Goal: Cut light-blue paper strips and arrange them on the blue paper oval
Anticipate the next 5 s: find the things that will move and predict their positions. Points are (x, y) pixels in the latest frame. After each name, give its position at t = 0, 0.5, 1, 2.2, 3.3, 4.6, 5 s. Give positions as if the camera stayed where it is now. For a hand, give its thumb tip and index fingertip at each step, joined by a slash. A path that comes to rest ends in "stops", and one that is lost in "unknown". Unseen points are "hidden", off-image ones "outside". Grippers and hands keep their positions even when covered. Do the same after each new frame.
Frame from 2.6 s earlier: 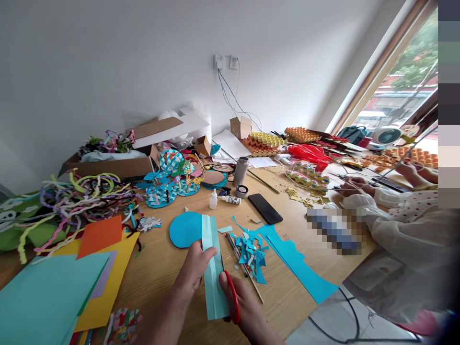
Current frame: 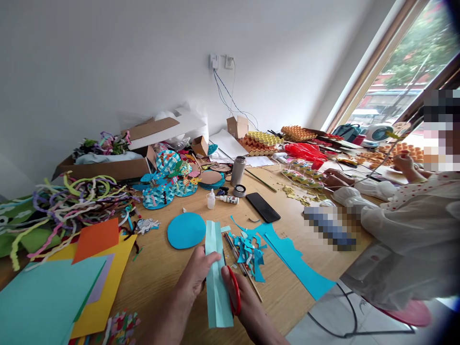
light-blue folded paper strip: (216, 274) (211, 277) (211, 282) (217, 284) (218, 286) (218, 285) (210, 286)
right hand: (222, 268)/(225, 291) (223, 269)/(222, 300) (221, 270)/(218, 302) (225, 267)/(221, 293) (226, 265)/(225, 292) (224, 267)/(224, 294) (226, 268)/(222, 303)

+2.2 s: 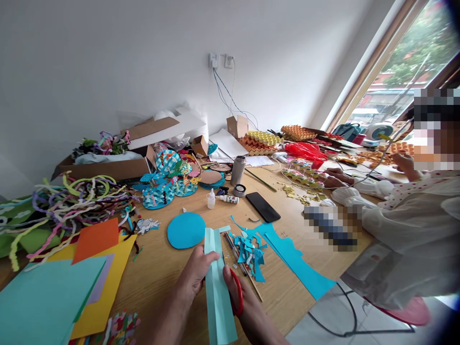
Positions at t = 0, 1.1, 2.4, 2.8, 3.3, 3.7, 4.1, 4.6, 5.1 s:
red-handled scissors: (233, 282) (235, 280) (233, 281) (232, 285) (231, 291) (232, 288) (232, 289) (232, 288) (233, 285)
right hand: (225, 267)/(221, 293) (226, 266)/(226, 292) (225, 267)/(225, 294) (226, 268)/(223, 303) (221, 275)/(219, 304) (222, 274)/(217, 296) (223, 274)/(221, 298) (222, 275)/(223, 300) (224, 271)/(226, 296)

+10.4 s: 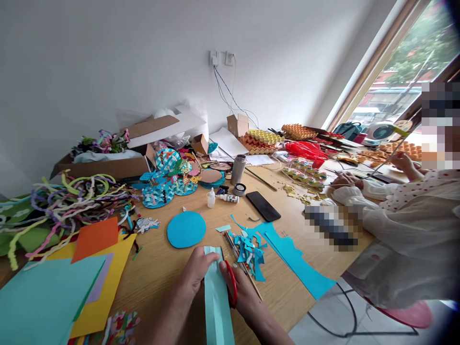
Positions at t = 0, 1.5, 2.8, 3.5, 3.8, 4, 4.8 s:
light-blue folded paper strip: (216, 294) (174, 258) (147, 266) (150, 269) (150, 271) (152, 268) (146, 268)
red-handled scissors: (230, 275) (201, 289) (219, 309) (272, 328) (197, 336) (204, 324) (286, 320)
left hand: (220, 255)/(219, 255) (142, 269)/(145, 272) (153, 258)/(154, 246) (161, 259)/(162, 249) (159, 258)/(161, 247) (162, 258)/(164, 250) (160, 259)/(161, 254)
right hand: (219, 263)/(225, 286) (204, 245)/(204, 240) (215, 247)/(209, 244) (225, 239)/(228, 238) (182, 272)/(192, 264) (191, 264)/(198, 257) (280, 273)/(288, 277)

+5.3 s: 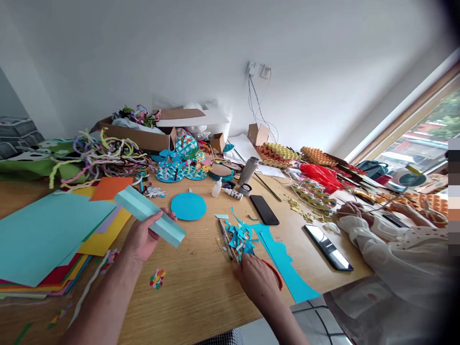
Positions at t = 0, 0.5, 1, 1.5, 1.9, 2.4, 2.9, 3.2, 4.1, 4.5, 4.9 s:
red-handled scissors: (272, 271) (272, 271) (272, 271) (272, 271) (272, 271) (272, 271) (272, 271) (272, 271) (272, 271) (272, 271) (260, 270)
thin wooden sticks: (228, 241) (220, 240) (241, 240) (214, 236) (218, 231) (247, 226) (205, 187) (186, 185) (175, 186) stops
right hand: (246, 264)/(242, 269) (241, 253)/(239, 258) (254, 237)/(259, 257) (233, 247)/(233, 253) (234, 247)/(237, 256) (252, 240)/(260, 254) (209, 198)/(210, 207) (189, 193)/(192, 190) (183, 186)/(184, 181) (210, 204)/(210, 209) (263, 265)/(264, 269)

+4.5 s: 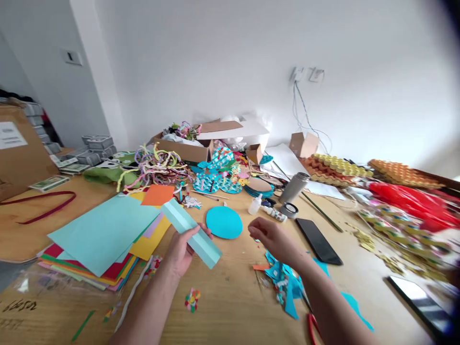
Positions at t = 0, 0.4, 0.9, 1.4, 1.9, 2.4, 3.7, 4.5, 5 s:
light-blue folded paper strip: (190, 232) (189, 231) (191, 233) (195, 234) (199, 238) (225, 229) (197, 213) stops
red-handled scissors: (313, 325) (315, 329) (337, 323) (340, 321) (239, 276) (276, 227) (223, 274) stops
left hand: (200, 227)/(201, 225) (201, 229)/(203, 225) (204, 230)/(206, 226) (204, 228)/(208, 226) (203, 224)/(212, 225) (194, 221)/(197, 222) (208, 231)/(203, 224) stops
right hand: (249, 225)/(249, 230) (320, 321)/(322, 329) (338, 332)/(336, 334) (315, 300)/(322, 315) (226, 270)/(232, 268) (260, 230)/(265, 225) (212, 263)/(215, 280) stops

